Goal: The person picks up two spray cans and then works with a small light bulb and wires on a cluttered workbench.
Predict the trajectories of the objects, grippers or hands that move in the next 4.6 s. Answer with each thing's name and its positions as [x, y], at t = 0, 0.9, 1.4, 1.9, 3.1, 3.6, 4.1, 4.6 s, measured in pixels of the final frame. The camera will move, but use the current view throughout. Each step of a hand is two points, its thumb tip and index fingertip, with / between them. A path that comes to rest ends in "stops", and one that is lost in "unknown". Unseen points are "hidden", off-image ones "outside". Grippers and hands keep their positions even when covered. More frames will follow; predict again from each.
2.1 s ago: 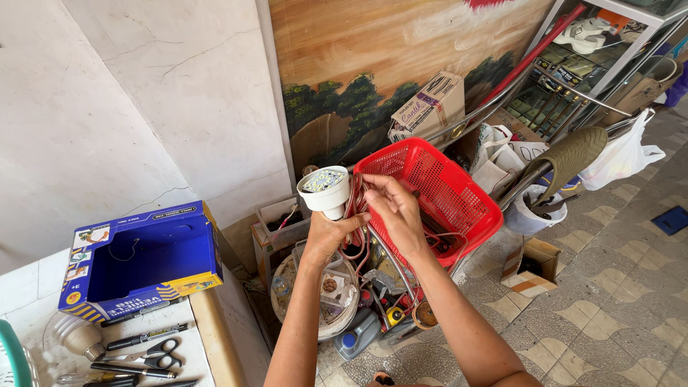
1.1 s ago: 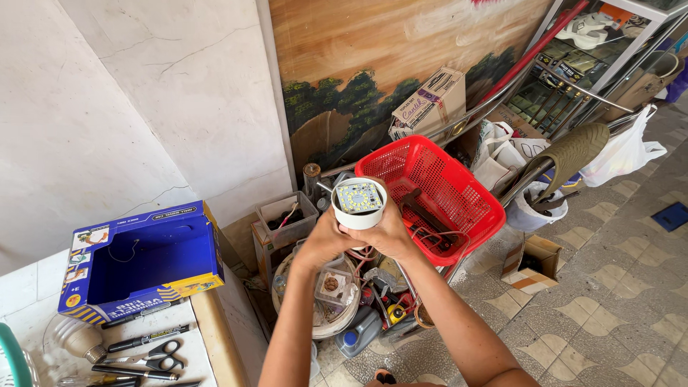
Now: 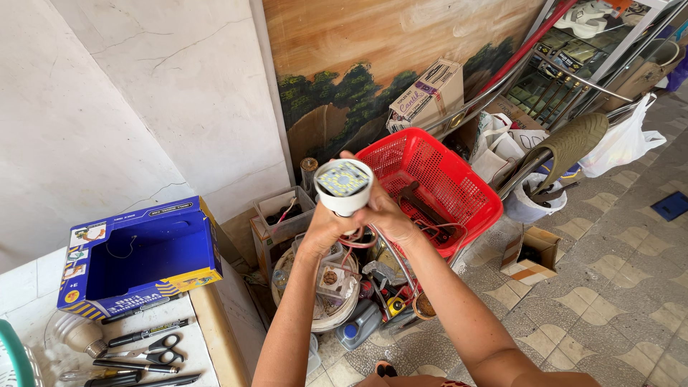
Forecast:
white LED bulb with attached red cord: [344, 190] [312, 182] [324, 186] [311, 183] [329, 184] [261, 164] [300, 183] [312, 188]
left hand: [363, 222]/[359, 192] [342, 210]/[337, 185] [352, 216]/[344, 184] [343, 209]/[338, 183] [359, 211]/[354, 188] [306, 183]/[296, 165] [332, 211]/[326, 185] [348, 214]/[340, 181]
right hand: [358, 213]/[348, 160] [380, 172]/[373, 168] [362, 163]/[352, 163] [373, 164]/[364, 163] [372, 155]/[349, 153] [368, 240]/[365, 239] [393, 176]/[387, 176] [375, 159]/[369, 166]

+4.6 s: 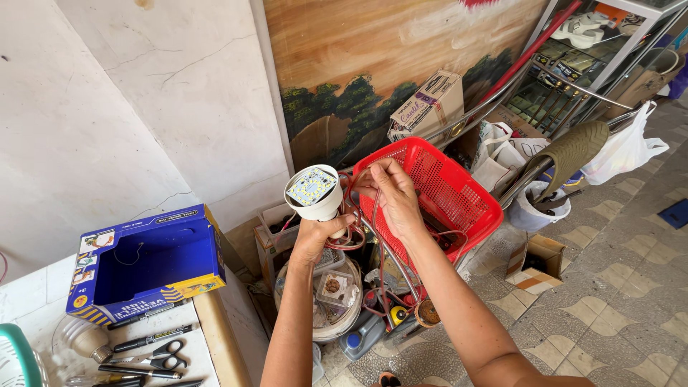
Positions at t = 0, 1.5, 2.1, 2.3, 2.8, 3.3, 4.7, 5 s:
white LED bulb with attached red cord: [316, 196] [325, 194] [283, 168] [307, 180] [334, 195] [354, 189] [348, 197] [349, 196]
left hand: [351, 221]/[343, 189] [355, 220]/[353, 200] [323, 192]/[316, 172] [341, 207]/[336, 186] [365, 224]/[366, 204] [380, 222]/[378, 198] [375, 226]/[369, 201] [379, 225]/[372, 201]
right hand: [377, 167]/[371, 174] [360, 178]/[351, 171] [379, 213]/[371, 208] [386, 204]/[372, 206] [376, 181]/[374, 172] [377, 167]/[365, 164] [393, 182]/[398, 185] [392, 186]/[393, 188]

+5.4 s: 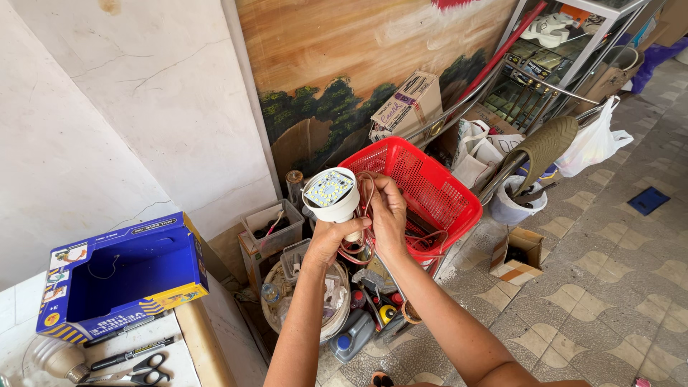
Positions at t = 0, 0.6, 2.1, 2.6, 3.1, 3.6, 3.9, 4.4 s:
white LED bulb with attached red cord: [333, 198] [332, 198] [307, 195] [267, 196] [313, 198] [316, 203] [310, 203] [304, 212]
left hand: [365, 224]/[359, 201] [365, 223]/[359, 200] [347, 216]/[340, 198] [309, 214]/[301, 195] [349, 224]/[346, 201] [353, 221]/[346, 202] [348, 217]/[343, 204] [346, 221]/[342, 209]
right hand: [370, 183]/[365, 186] [364, 187]/[359, 184] [360, 223]/[358, 218] [402, 209]/[400, 208] [378, 181]/[379, 180] [363, 182]/[363, 180] [356, 197]/[353, 185] [365, 200]/[358, 190]

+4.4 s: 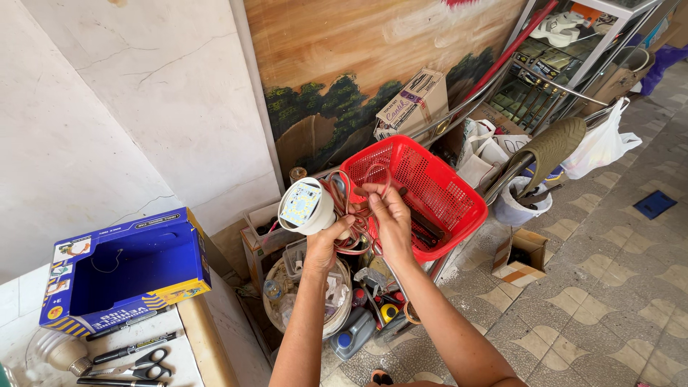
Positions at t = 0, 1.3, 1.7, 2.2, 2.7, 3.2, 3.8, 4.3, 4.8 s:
white LED bulb with attached red cord: [308, 209] [317, 205] [310, 206] [302, 204] [153, 174] [223, 178] [212, 207] [195, 237] [237, 247]
left hand: [351, 218]/[347, 206] [354, 223]/[347, 204] [347, 220]/[338, 202] [342, 218]/[332, 200] [221, 167]/[201, 147] [277, 187]/[266, 171] [268, 211]/[262, 195] [247, 246]/[237, 231] [280, 258]/[268, 238]
right hand: [370, 198]/[364, 188] [358, 201]/[354, 179] [348, 212]/[343, 183] [344, 216]/[339, 185] [423, 195]/[418, 193] [422, 173]/[415, 152] [328, 249]/[325, 250] [366, 176]/[355, 181] [292, 193]/[282, 195]

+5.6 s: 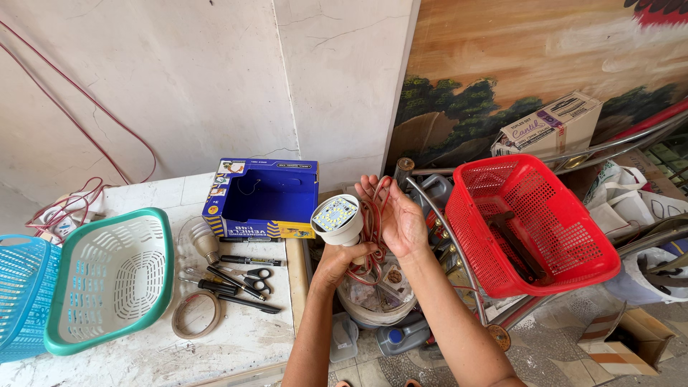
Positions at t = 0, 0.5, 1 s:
white LED bulb with attached red cord: [340, 221] [310, 220] [311, 220]
left hand: [374, 249]/[368, 220] [350, 237]/[343, 214] [348, 240]/[343, 219]
right hand: [396, 181]/[386, 185] [367, 202]/[364, 196] [353, 215]/[350, 212]

